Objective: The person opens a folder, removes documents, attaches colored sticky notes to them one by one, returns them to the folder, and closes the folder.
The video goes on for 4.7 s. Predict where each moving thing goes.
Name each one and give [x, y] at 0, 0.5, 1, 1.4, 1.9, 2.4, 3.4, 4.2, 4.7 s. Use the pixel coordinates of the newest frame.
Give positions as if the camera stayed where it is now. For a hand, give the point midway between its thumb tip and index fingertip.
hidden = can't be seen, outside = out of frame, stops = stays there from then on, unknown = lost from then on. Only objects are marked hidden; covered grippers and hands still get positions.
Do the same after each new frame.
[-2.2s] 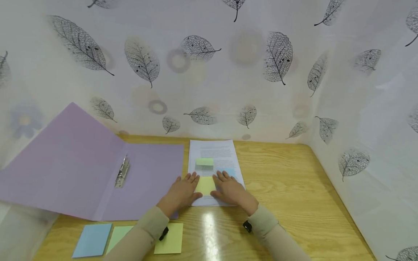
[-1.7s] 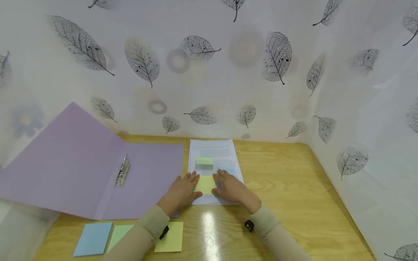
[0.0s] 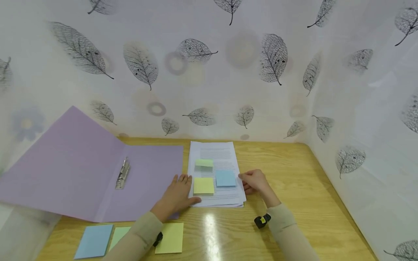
right hand: [240, 177] [237, 178] [236, 177] [233, 175] [237, 173] [239, 173] [237, 173] [235, 173] [237, 169]

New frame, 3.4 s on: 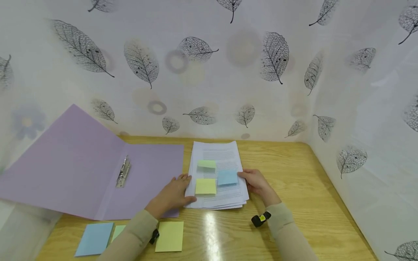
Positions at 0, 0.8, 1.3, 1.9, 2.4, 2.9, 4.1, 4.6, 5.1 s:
purple folder: [108, 173] [108, 173] [108, 173] [110, 173] [132, 171] [156, 170] [162, 169] [162, 159] [152, 155]
stack of printed documents with sticky notes: [216, 173] [215, 173] [216, 165] [210, 165] [210, 166] [208, 168] [205, 172] stops
left hand: [192, 187] [121, 187] [72, 219] [76, 210] [106, 204] [136, 201] [150, 207] [171, 169] [180, 157]
right hand: [237, 172] [235, 172] [237, 168] [233, 167] [233, 168] [231, 170] [227, 171] stops

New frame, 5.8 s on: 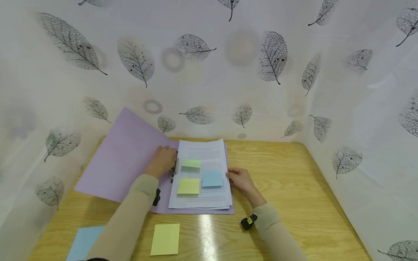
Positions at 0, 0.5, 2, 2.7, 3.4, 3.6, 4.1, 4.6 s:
purple folder: [146, 158] [150, 151] [151, 165] [155, 163] [157, 170] [157, 169] [163, 169] [195, 167]
left hand: [175, 154] [173, 162] [172, 182] [166, 180] [84, 165] [94, 159] [146, 163] [176, 179]
right hand: [226, 172] [226, 172] [226, 172] [223, 177] [223, 180] [223, 180] [223, 176] [227, 151]

